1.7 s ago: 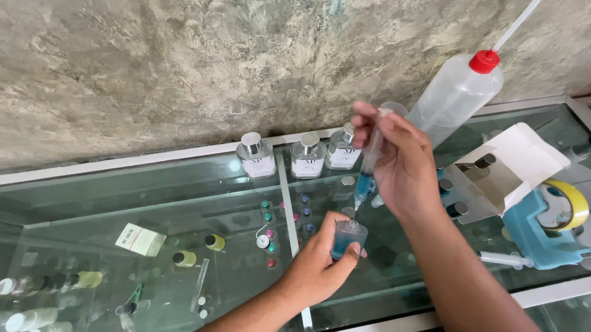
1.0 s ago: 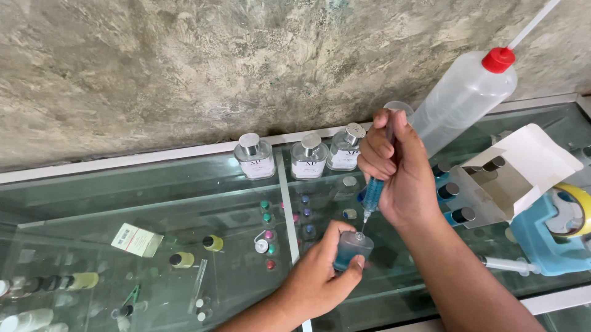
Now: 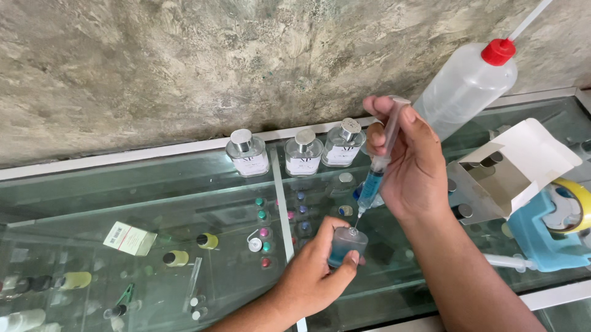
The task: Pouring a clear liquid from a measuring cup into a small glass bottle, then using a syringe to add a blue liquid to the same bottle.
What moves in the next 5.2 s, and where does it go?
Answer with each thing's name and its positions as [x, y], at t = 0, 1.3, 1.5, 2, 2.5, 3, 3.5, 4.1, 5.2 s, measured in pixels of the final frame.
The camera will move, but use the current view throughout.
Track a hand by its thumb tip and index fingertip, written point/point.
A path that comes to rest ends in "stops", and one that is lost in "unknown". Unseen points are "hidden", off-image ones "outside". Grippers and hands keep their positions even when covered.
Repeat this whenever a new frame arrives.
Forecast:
clear plastic syringe with needle: [378, 167] [384, 171] [388, 168] [377, 176] [380, 176] [384, 172] stops
right hand: [406, 113]/[378, 105] [416, 108]/[398, 110] [433, 100]/[411, 104] [399, 118]/[417, 72] [415, 110]/[405, 100] [434, 102]/[409, 106] [418, 104]/[411, 117] [420, 114]/[408, 112] [403, 138]/[412, 117]

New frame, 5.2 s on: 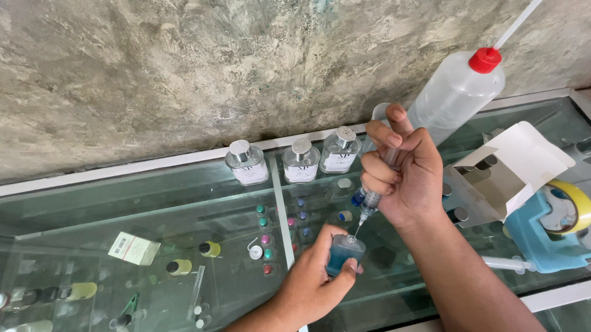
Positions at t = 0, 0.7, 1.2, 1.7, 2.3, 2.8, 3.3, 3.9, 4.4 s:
small glass bottle of blue liquid: [345, 255] [334, 248] [332, 247] [337, 251] [338, 250] [338, 250] [340, 252] stops
clear plastic syringe with needle: [380, 182] [350, 177] [344, 175] [354, 177] [356, 176] [358, 176] [360, 177] [366, 178] [370, 175]
left hand: [355, 260]/[350, 245] [343, 248]/[338, 239] [340, 245]/[335, 238] [347, 253]/[343, 243] [347, 253]/[342, 242] [349, 253]/[344, 243] [348, 259]/[346, 246] stops
right hand: [394, 145]/[402, 125] [360, 140]/[339, 132] [354, 142]/[322, 124] [359, 132]/[353, 140] [362, 136]/[362, 146] [371, 138]/[365, 147] [377, 128]/[364, 137] [381, 126]/[369, 130] [390, 129]/[383, 136]

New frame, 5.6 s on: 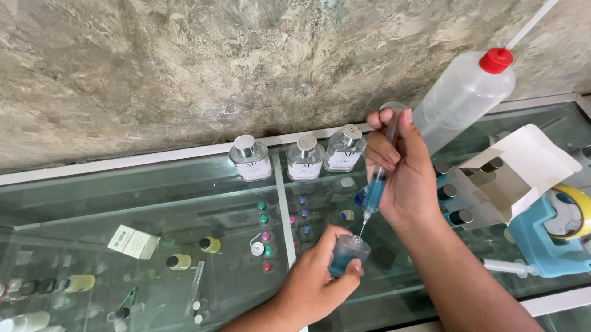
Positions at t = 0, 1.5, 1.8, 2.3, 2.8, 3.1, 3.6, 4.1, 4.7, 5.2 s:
right hand: [407, 114]/[385, 117] [404, 118]/[403, 88] [419, 108]/[416, 102] [434, 108]/[419, 111] [428, 108]/[416, 120] [422, 115]/[416, 125] [412, 125]/[415, 122] [410, 135]/[414, 123] [400, 142]/[414, 125] [402, 143]/[417, 124]

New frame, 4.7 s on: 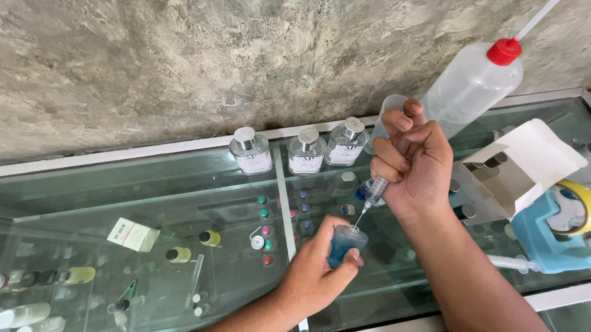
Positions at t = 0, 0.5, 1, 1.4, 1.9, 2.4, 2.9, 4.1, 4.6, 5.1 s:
clear plastic syringe with needle: [385, 173] [387, 172] [355, 166] [352, 166] [365, 165] [365, 166] [367, 161] [376, 166] [377, 162] [381, 167]
left hand: [355, 253]/[352, 239] [357, 249]/[352, 237] [349, 243]/[344, 231] [348, 244]/[345, 233] [354, 251]/[352, 237] [353, 244]/[350, 231] [354, 243]/[349, 230] [356, 244]/[352, 232] stops
right hand: [403, 135]/[418, 117] [406, 136]/[422, 116] [370, 130]/[351, 115] [364, 129]/[330, 120] [377, 117]/[364, 126] [377, 128]/[358, 123] [385, 124]/[359, 124] [398, 117]/[389, 128] [404, 117]/[383, 120] [406, 113]/[397, 123]

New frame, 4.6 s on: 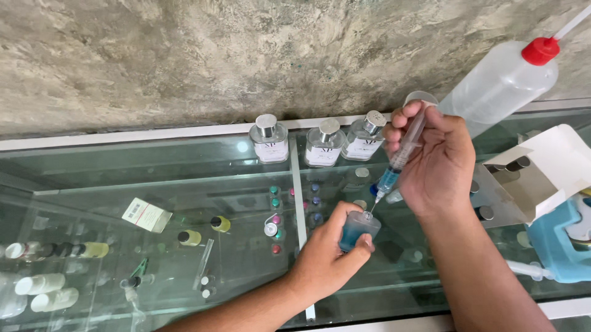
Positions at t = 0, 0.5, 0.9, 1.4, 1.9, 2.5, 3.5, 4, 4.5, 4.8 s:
clear plastic syringe with needle: [400, 157] [405, 162] [406, 158] [406, 158] [416, 160] [417, 161] [402, 160] [414, 161] stops
right hand: [433, 112]/[410, 115] [435, 108]/[426, 117] [444, 111]/[428, 114] [442, 104]/[423, 111] [450, 108]/[445, 120] [457, 102]/[446, 114] [445, 102]/[424, 76] [456, 103]/[458, 82] [466, 99]/[462, 91] [470, 100]/[461, 99]

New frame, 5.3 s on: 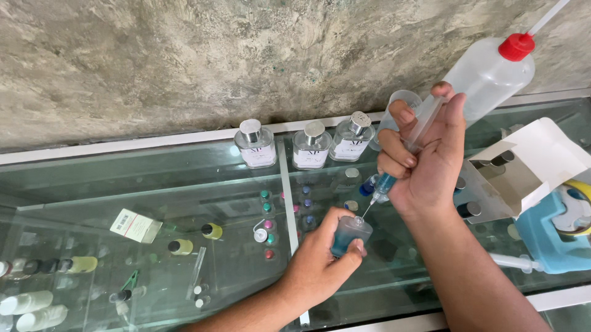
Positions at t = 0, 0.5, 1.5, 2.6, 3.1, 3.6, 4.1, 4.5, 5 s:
clear plastic syringe with needle: [400, 160] [398, 162] [397, 163] [381, 166] [377, 156] [375, 158] [379, 161] [380, 161] [384, 162]
right hand: [460, 98]/[438, 105] [444, 103]/[433, 120] [429, 124]/[437, 113] [422, 139]/[406, 115] [395, 114]/[382, 117] [396, 121]/[369, 114] [399, 114]/[376, 114] [395, 111]/[384, 131] [410, 117]/[398, 133]

